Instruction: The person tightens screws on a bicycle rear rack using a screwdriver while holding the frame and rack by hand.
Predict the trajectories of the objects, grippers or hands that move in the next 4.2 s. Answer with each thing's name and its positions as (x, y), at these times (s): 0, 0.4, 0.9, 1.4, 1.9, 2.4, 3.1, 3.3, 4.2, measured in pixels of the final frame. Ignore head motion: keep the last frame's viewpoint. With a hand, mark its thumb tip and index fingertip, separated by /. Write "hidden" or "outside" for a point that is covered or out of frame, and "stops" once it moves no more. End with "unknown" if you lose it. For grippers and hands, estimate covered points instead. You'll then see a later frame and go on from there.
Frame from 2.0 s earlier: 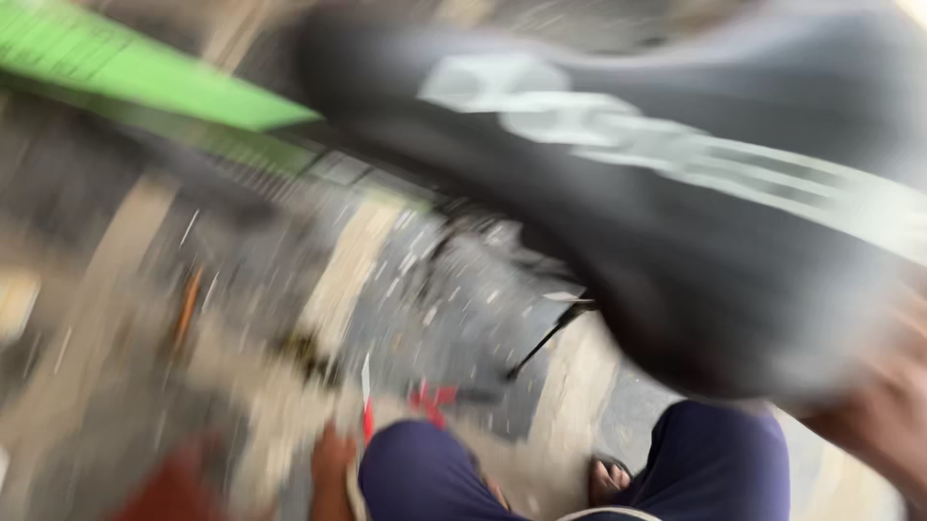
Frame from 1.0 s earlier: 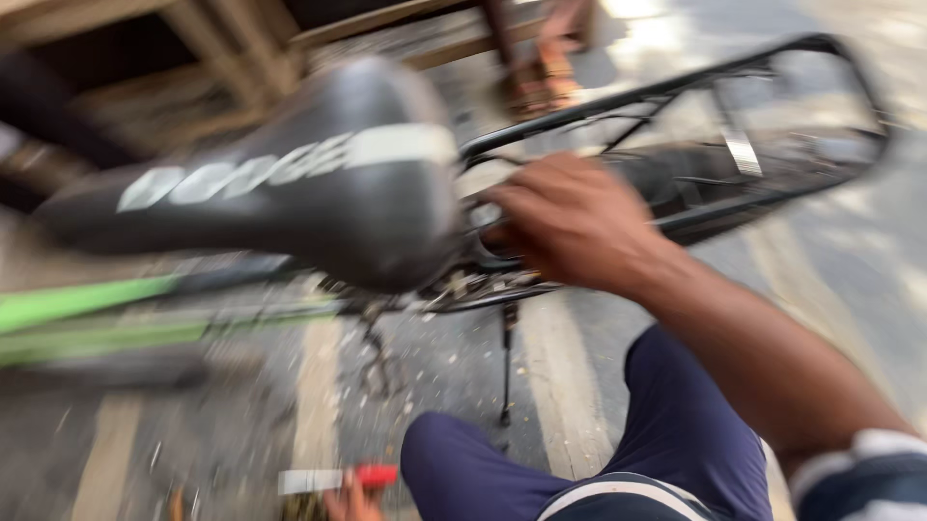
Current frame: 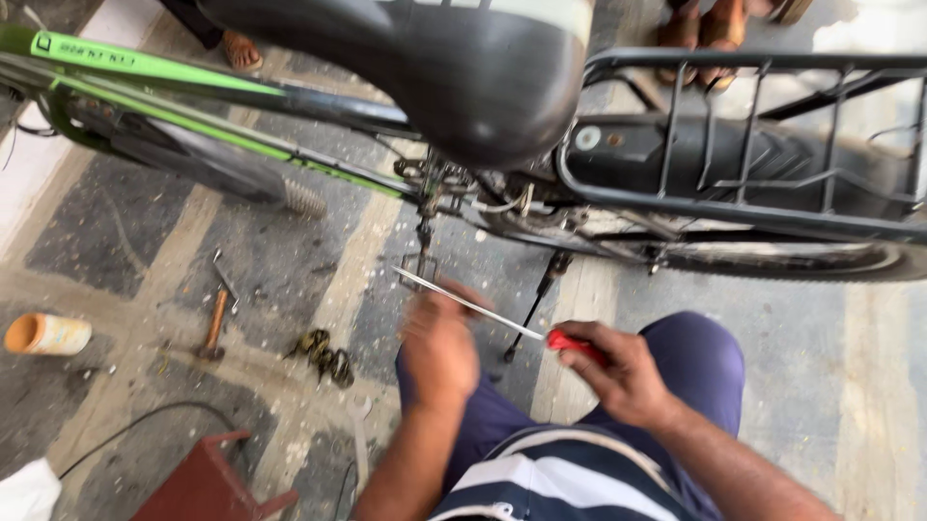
red-handled screwdriver: (553, 340) (572, 333) (560, 341) (565, 342) (578, 342) (589, 337) (674, 49) (608, 59) (567, 69)
small rusty screw: (614, 140) (614, 140) (614, 140) (614, 140) (614, 140) (614, 140) (614, 140) (614, 140) (575, 155)
left hand: (436, 290)/(463, 289) (516, 337)/(513, 321) (518, 350)/(516, 336) (528, 348)/(526, 336) (524, 346)/(528, 332) (547, 340)/(552, 327) (541, 179)/(548, 169) (559, 160)/(559, 138) (557, 161)/(562, 146)
right hand: (565, 355)/(562, 329) (582, 352)/(582, 326) (575, 357)/(565, 334) (579, 355)/(570, 335) (588, 358)/(588, 334) (614, 336)/(602, 334) (726, 23)/(720, 16) (621, 22)/outside (587, 25)/outside

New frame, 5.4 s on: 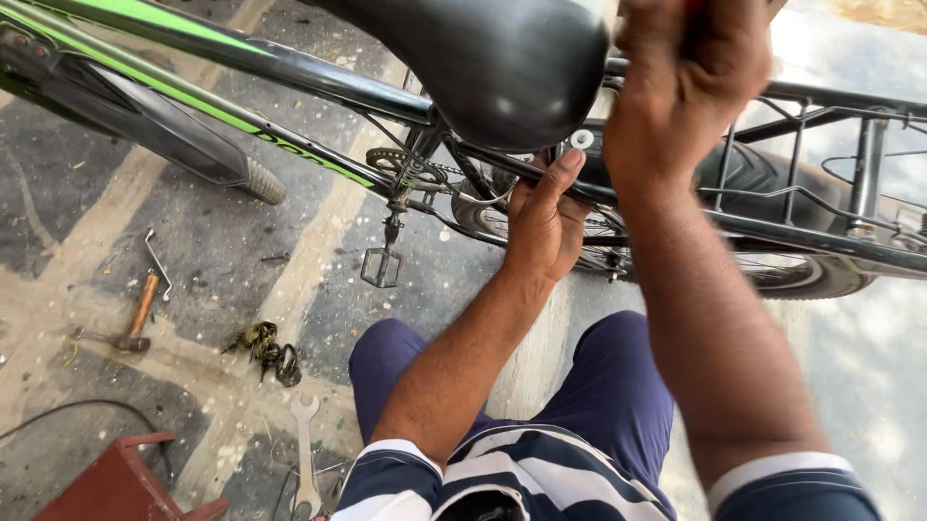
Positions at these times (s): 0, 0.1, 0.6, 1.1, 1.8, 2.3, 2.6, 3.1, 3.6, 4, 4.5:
red-handled screwdriver: (631, 69) (632, 70) (618, 119) (640, 70) (646, 62) (655, 67) (658, 63) (662, 56) (660, 55) (645, 69) (663, 53)
left hand: (572, 161)/(566, 146) (573, 161)/(568, 148) (578, 162)/(572, 147) (576, 165)/(572, 150) (572, 167)/(568, 152) (575, 189)/(574, 163) (590, 171)/(582, 164) (575, 184)/(580, 168) (603, 185)/(601, 185) (605, 179)/(599, 182) (611, 185)/(602, 173)
right hand: outside/(658, 4) outside/(637, 1) outside outside/(660, 19) outside/(673, 34) outside/(680, 45) outside/(643, 7) outside/(679, 8) outside/(664, 10) outside/(645, 5) outside

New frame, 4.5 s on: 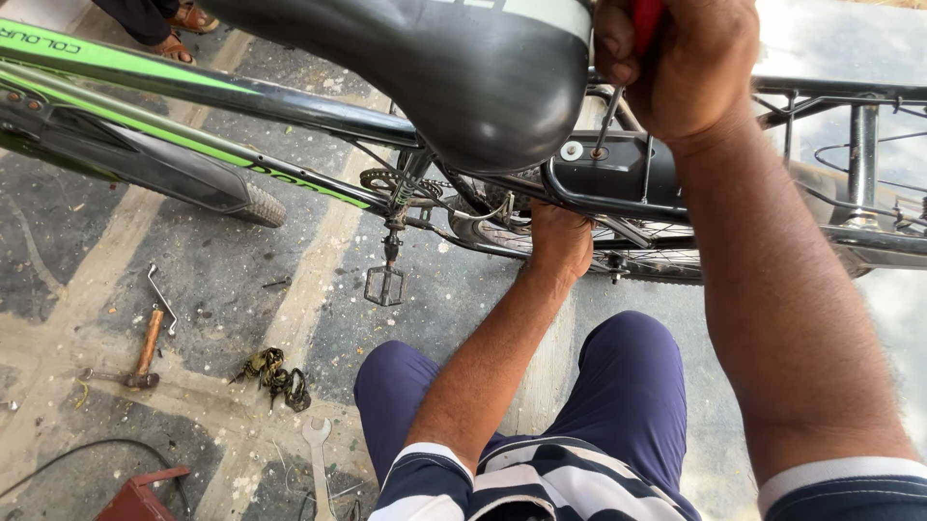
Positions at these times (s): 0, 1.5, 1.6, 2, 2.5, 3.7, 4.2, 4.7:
red-handled screwdriver: (630, 65) (617, 82) (614, 80) (622, 64) (606, 78) (590, 86) (583, 101) (580, 93)
left hand: (598, 189)/(588, 179) (587, 196)/(583, 191) (588, 196)/(583, 187) (561, 208)/(564, 183) (573, 183)/(573, 181) (579, 187)/(563, 176) (580, 187)/(567, 180) (579, 184)/(567, 184)
right hand: outside/(627, 13) (613, 7)/(637, 25) outside/(619, 12) (653, 48)/(640, 38) (639, 60)/(613, 34) (625, 31)/(608, 47) (616, 36)/(599, 52) (618, 24)/(599, 47)

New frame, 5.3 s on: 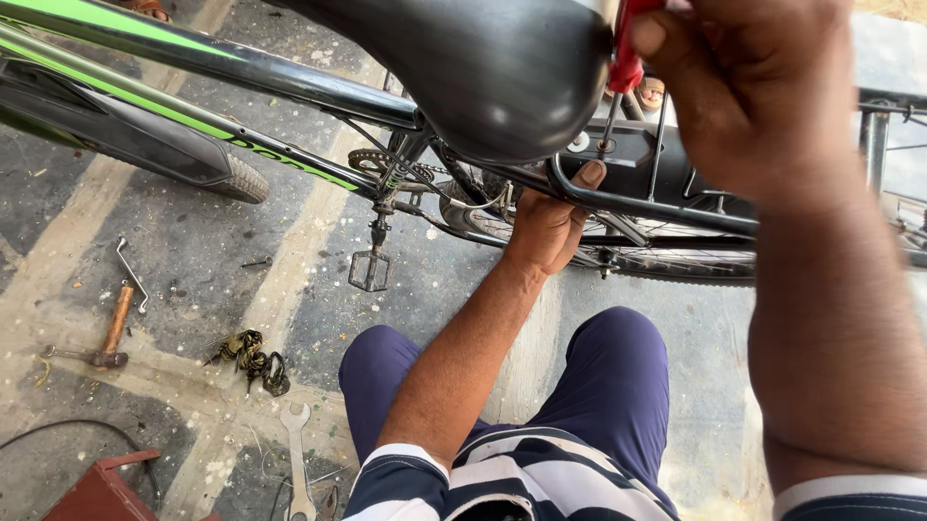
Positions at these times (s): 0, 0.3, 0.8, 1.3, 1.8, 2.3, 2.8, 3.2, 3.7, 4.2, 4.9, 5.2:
red-handled screwdriver: (621, 78) (616, 78) (625, 61) (628, 62) (624, 84) (641, 70) (657, 57) (665, 62) (669, 62) (645, 54) (668, 66) (679, 71)
left hand: (597, 170)/(582, 171) (598, 171)/(586, 166) (597, 171)/(584, 167) (595, 167)/(585, 165) (596, 170)/(586, 161) (594, 170)/(589, 162) (601, 170)/(593, 159) (597, 172)/(589, 169) (599, 171)/(593, 169) (598, 170)/(592, 163) (590, 172)/(584, 152) (600, 172)/(591, 155)
right hand: (656, 44)/(648, 69) (665, 10)/(653, 34) (668, 23)/(661, 48) (673, 21)/(670, 53) (690, 2)/(672, 53) outside outside/(692, 26) outside/(684, 39) outside/(690, 27) outside/(645, 1) outside outside

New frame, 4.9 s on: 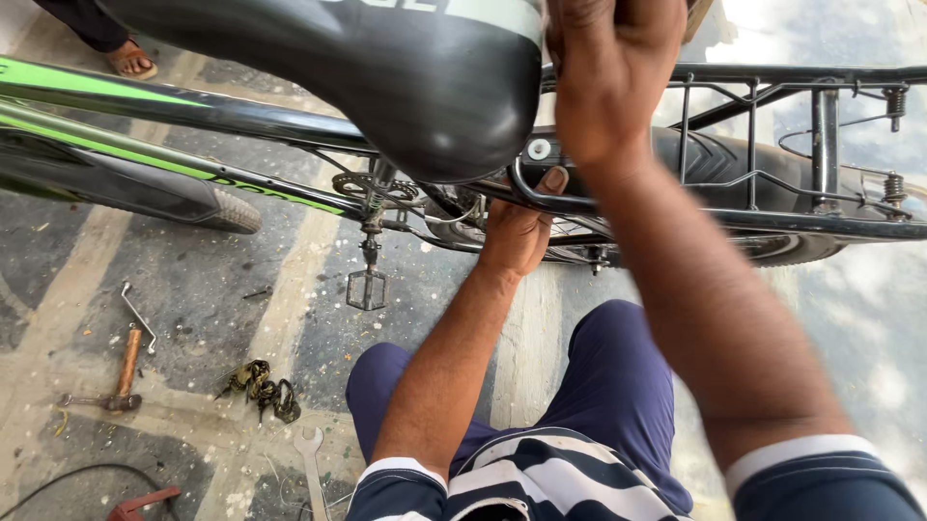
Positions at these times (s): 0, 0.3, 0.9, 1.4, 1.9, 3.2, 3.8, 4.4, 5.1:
red-handled screwdriver: (596, 79) (605, 83) (583, 86) (576, 91) (569, 97) hidden (566, 105) (560, 97) (553, 88)
left hand: (556, 180)/(549, 162) (564, 180)/(556, 164) (578, 179)/(561, 157) (574, 183)/(557, 153) (573, 184)/(549, 146) (580, 181)/(574, 177) (575, 178)/(559, 162) (582, 189)/(573, 169) (573, 181)/(557, 158)
right hand: outside/(562, 16) outside outside/(595, 26) outside/(582, 30) (604, 12)/(568, 49) (589, 11)/(582, 43) (598, 12)/(563, 69) (584, 10)/(563, 58) (580, 47)/(583, 34)

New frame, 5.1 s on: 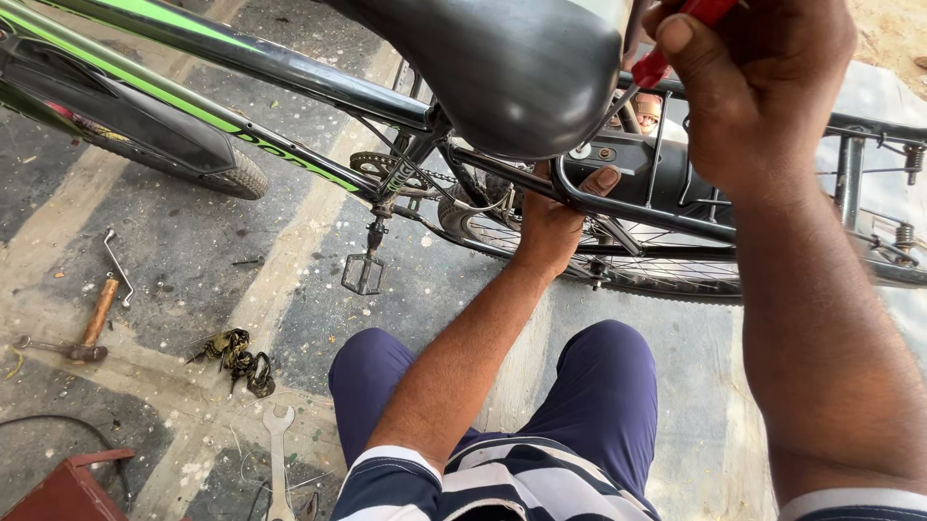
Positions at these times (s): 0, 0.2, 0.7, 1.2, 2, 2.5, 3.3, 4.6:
red-handled screwdriver: (647, 71) (639, 74) (649, 77) (648, 89) (639, 89) (641, 100) (668, 101) (657, 81)
right hand: (686, 33)/(696, 18) (666, 32)/(681, 22) (692, 40)/(694, 18) (689, 62)/(701, 10) (670, 20)/(672, 13) outside/(694, 6) outside/(729, 48) outside/(678, 42)

